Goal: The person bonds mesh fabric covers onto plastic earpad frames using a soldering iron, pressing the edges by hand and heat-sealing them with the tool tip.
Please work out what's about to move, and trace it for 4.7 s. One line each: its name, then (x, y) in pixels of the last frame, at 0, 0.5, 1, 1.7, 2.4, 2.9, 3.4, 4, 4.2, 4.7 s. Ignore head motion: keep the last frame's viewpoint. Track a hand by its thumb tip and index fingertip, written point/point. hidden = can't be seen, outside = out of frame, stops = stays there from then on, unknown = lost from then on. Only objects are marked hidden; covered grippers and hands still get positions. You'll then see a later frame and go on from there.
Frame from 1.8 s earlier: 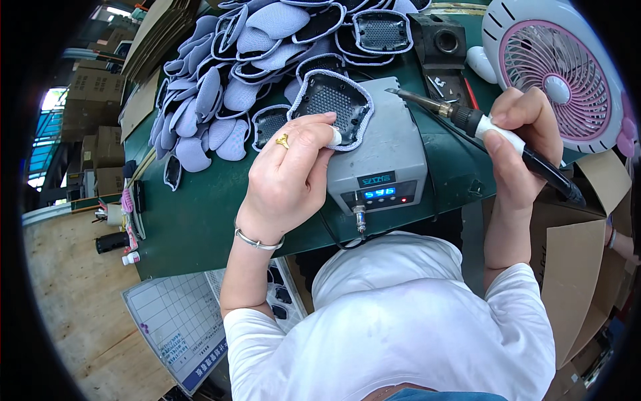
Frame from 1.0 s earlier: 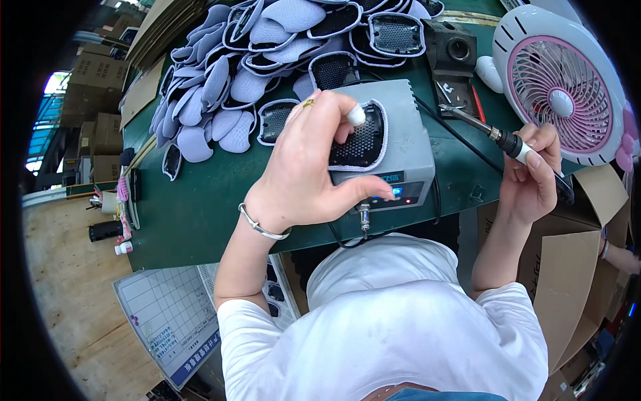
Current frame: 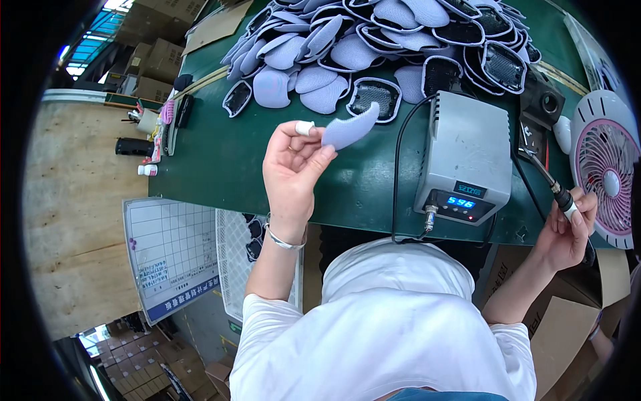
soldering iron: (564, 200) (566, 201) (569, 205) (566, 203) (556, 209) (526, 215) (524, 212) (540, 215) (538, 204) (538, 198)
lavender mesh pad with black frame: (351, 128) (349, 116) (405, 96) (357, 168) (375, 159) stops
lavender mesh pad with black frame: (375, 98) (375, 98) (375, 98) (375, 98) (433, 120) (454, 127) (454, 127) (454, 126) (458, 125) (460, 122)
left hand: (327, 149)/(311, 127) (322, 119)/(312, 99) (368, 89)/(361, 71) (347, 185)/(344, 161) (396, 134)/(397, 105) (425, 159)/(442, 150) (426, 158)/(441, 152) (428, 154)/(450, 155) (436, 157)/(454, 157) (448, 161)/(454, 157)
right hand: (576, 214)/(578, 206) (580, 214)/(581, 207) (581, 219)/(583, 212) (578, 215)/(579, 207) (572, 227)/(574, 216) (532, 227)/(544, 216) (526, 222)/(537, 217) (541, 230)/(553, 219) (539, 223)/(551, 215) (538, 213)/(548, 208)

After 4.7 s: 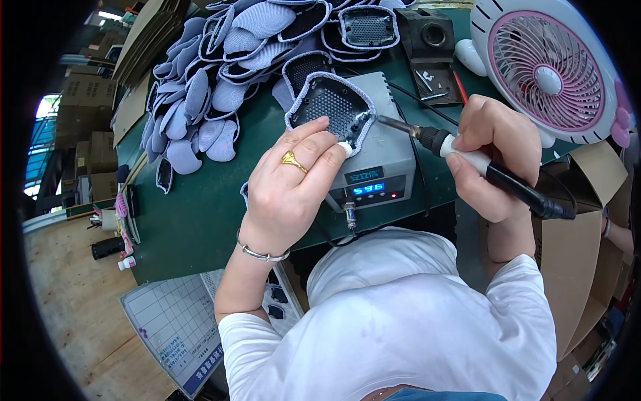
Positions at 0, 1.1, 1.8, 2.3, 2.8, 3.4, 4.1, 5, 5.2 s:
soldering iron: (448, 146) (454, 159) (470, 136) (424, 131) (464, 149) (446, 151) (494, 141) (451, 163) (443, 157)
lavender mesh pad with black frame: (330, 112) (316, 108) (315, 106) (304, 100) (316, 130) (317, 129) (286, 102) (309, 123) (309, 122)
left hand: (334, 156)/(336, 151) (313, 151)/(322, 149) (300, 136)/(306, 123) (278, 125)/(261, 99) (331, 161)/(318, 124) (335, 162)/(332, 146) (277, 114)/(270, 84) (311, 167)/(316, 152) (312, 166)/(317, 152)
right hand: (455, 162)/(465, 151) (462, 165)/(475, 149) (478, 144)/(488, 134) (445, 119)/(458, 119) (468, 156)/(481, 137) (450, 165)/(466, 153) (513, 148)/(513, 136) (457, 176)/(472, 159) (449, 176)/(465, 157)

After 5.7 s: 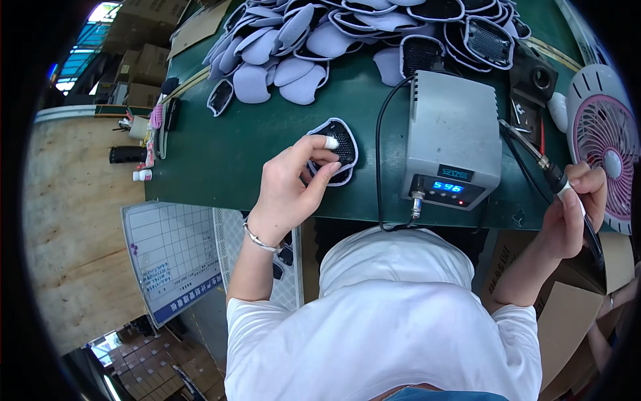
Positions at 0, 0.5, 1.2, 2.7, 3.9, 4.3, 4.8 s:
soldering iron: (558, 182) (555, 195) (537, 198) (520, 151) (525, 181) (538, 172) (553, 178)
lavender mesh pad with black frame: (333, 150) (337, 167) stops
lavender mesh pad with black frame: hidden hidden (414, 99) (416, 86) (424, 110) (428, 105) (412, 68)
left hand: (324, 161)/(324, 137) (311, 57)/(317, 44) (393, 130)/(405, 115) (379, 100)/(370, 71) (420, 150)/(434, 129) (418, 132)/(434, 121) (383, 67)/(405, 45)
right hand: (567, 200)/(574, 186) (570, 211)/(574, 195) (550, 213)/(557, 196) (533, 146)/(543, 157) (527, 194)/(538, 183) (537, 183)/(549, 174) (566, 186)/(568, 177)

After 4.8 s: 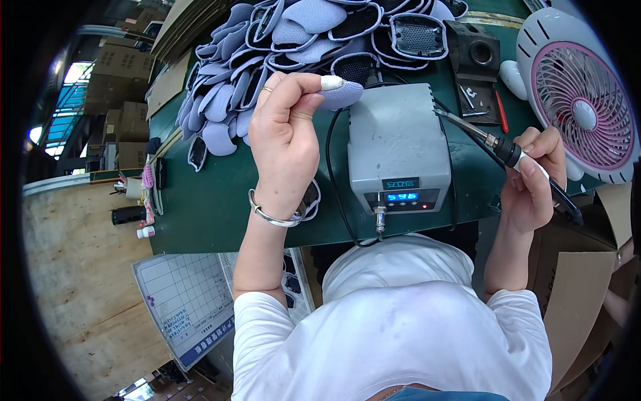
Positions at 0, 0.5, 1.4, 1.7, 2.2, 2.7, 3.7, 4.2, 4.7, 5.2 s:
soldering iron: (513, 155) (510, 166) (506, 160) (505, 160) (511, 162) (518, 164) (523, 172) (466, 189) (499, 167) (490, 160)
lavender mesh pad with black frame: (335, 95) (346, 118) (357, 121) (337, 127) (287, 177) stops
lavender mesh pad with black frame: (356, 68) (356, 68) (356, 68) (356, 68) (356, 68) (356, 70) (377, 121) stops
left hand: (313, 101)/(325, 76) (343, 139)/(325, 94) (350, 158)/(358, 134) (340, 167)/(344, 148) (285, 159)/(282, 141) (335, 78)/(328, 65) (362, 160)/(375, 140) (363, 158)/(379, 150) (375, 166)/(375, 158) (374, 163)/(375, 158)
right hand: (529, 160)/(531, 149) (525, 175)/(528, 160) (516, 173)/(525, 154) (520, 173)/(525, 155) unknown

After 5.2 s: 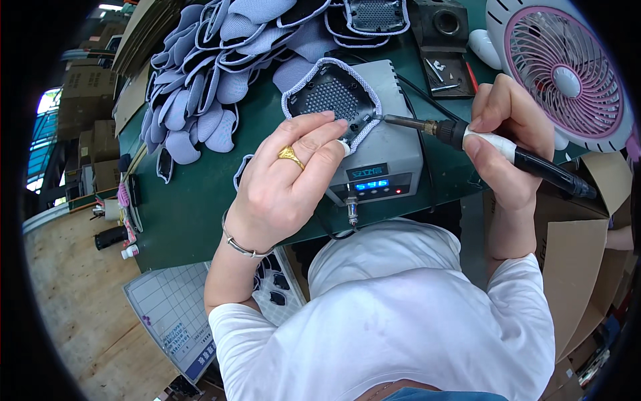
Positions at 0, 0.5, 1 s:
soldering iron: (465, 137) (505, 125) (494, 133)
lavender mesh pad with black frame: (332, 103) (333, 79) (308, 87)
left hand: (335, 153)/(335, 148) (327, 114)/(331, 99) (301, 103)/(317, 86)
right hand: (469, 156)/(482, 138) (515, 137)/(523, 120) (511, 140)/(511, 124)

